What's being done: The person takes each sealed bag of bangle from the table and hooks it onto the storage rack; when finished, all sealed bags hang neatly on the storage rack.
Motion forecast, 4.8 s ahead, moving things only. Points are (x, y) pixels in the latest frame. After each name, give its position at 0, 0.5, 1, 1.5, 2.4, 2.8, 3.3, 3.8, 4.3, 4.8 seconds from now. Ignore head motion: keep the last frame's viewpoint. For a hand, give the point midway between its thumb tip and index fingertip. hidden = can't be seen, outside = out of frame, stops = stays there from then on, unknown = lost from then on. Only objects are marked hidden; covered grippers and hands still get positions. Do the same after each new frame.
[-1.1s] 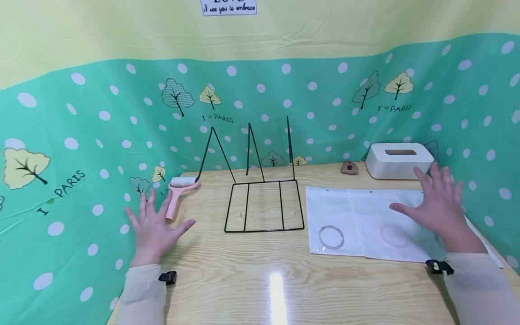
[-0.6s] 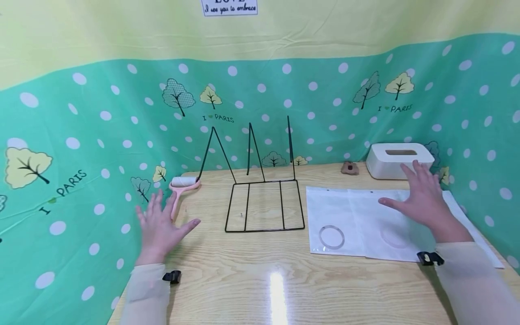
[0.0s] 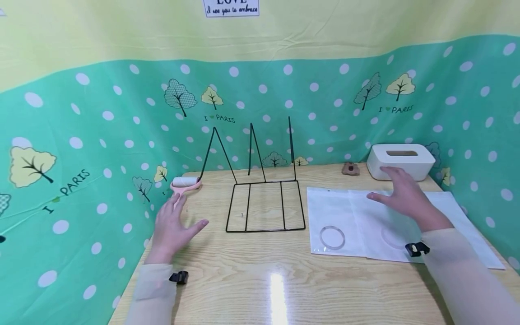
left hand: (191, 209) (203, 214) (214, 219) (222, 225) stops
right hand: (373, 181) (360, 183) (351, 183) (347, 184) (340, 192) (339, 194) (339, 195) (334, 189) (340, 182) (349, 180)

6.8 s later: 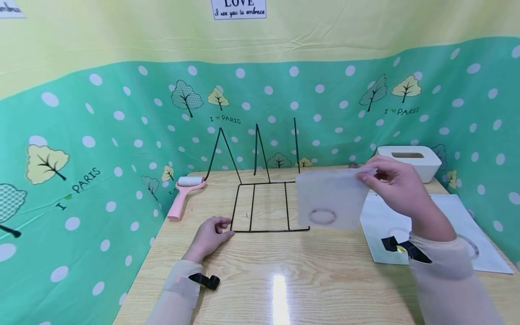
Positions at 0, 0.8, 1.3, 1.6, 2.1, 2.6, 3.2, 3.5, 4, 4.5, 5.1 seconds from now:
sealed bag with dark bangle: (331, 200) (313, 201) (295, 205) (284, 206) (269, 208) (258, 208) (244, 208) (236, 205) (226, 205) (217, 204) (212, 204)
left hand: (229, 229) (229, 226) (234, 226) (237, 226) (238, 229) (231, 228) (221, 225) (214, 223) (204, 219) (193, 218) (188, 216)
right hand: (359, 177) (338, 179) (318, 181) (306, 183) (291, 185) (279, 188) (266, 192) (259, 191) (249, 190) (239, 189) (233, 186)

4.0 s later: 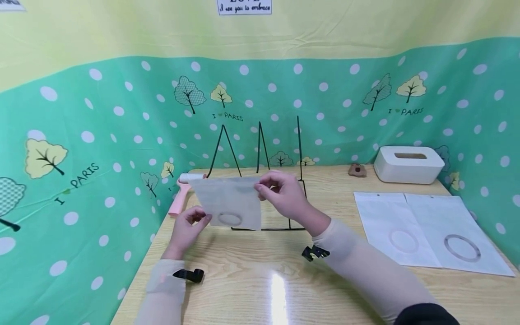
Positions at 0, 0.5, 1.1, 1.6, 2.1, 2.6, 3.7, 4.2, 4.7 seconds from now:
sealed bag with dark bangle: (228, 202) (219, 202) (214, 201) (217, 198) (218, 191) (220, 182) (222, 169) stops
left hand: (205, 217) (194, 215) (189, 214) (192, 212) (195, 203) (196, 194) (198, 180) stops
right hand: (252, 188) (242, 187) (236, 183) (238, 178) (240, 170) (241, 163) (242, 148) stops

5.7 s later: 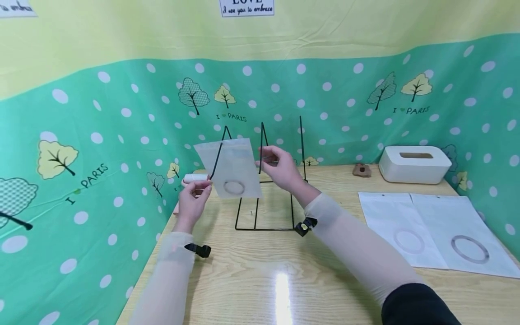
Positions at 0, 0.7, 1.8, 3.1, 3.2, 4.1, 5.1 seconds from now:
left hand: (205, 185) (215, 200) (230, 217) (235, 225) stops
right hand: (254, 157) (291, 176) (389, 146) (423, 145) (423, 146) (405, 162) (392, 176)

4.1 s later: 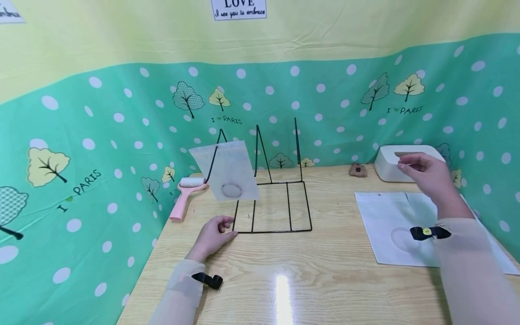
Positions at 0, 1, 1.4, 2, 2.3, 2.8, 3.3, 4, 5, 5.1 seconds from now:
sealed bag with pale pink bangle: (395, 227) (395, 227) (395, 227) (395, 227) (395, 227) (395, 226) (390, 223) (385, 219) (390, 211) (389, 210)
right hand: (400, 161) (387, 176) (387, 184) (387, 191) (387, 194) (386, 196) (384, 191) (386, 186) (403, 176) (404, 176)

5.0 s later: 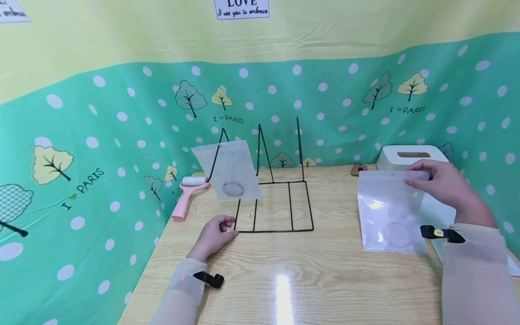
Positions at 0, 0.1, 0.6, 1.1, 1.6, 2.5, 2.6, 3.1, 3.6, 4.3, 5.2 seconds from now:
sealed bag with pale pink bangle: (392, 211) (392, 210) (394, 207) (393, 193) (397, 188) (391, 186) (391, 186) (386, 185) (382, 186) (369, 187) (351, 191)
right hand: (406, 176) (407, 176) (412, 174) (418, 170) (424, 164) (420, 158) (419, 158) (418, 158) (413, 159) (400, 160) (380, 163)

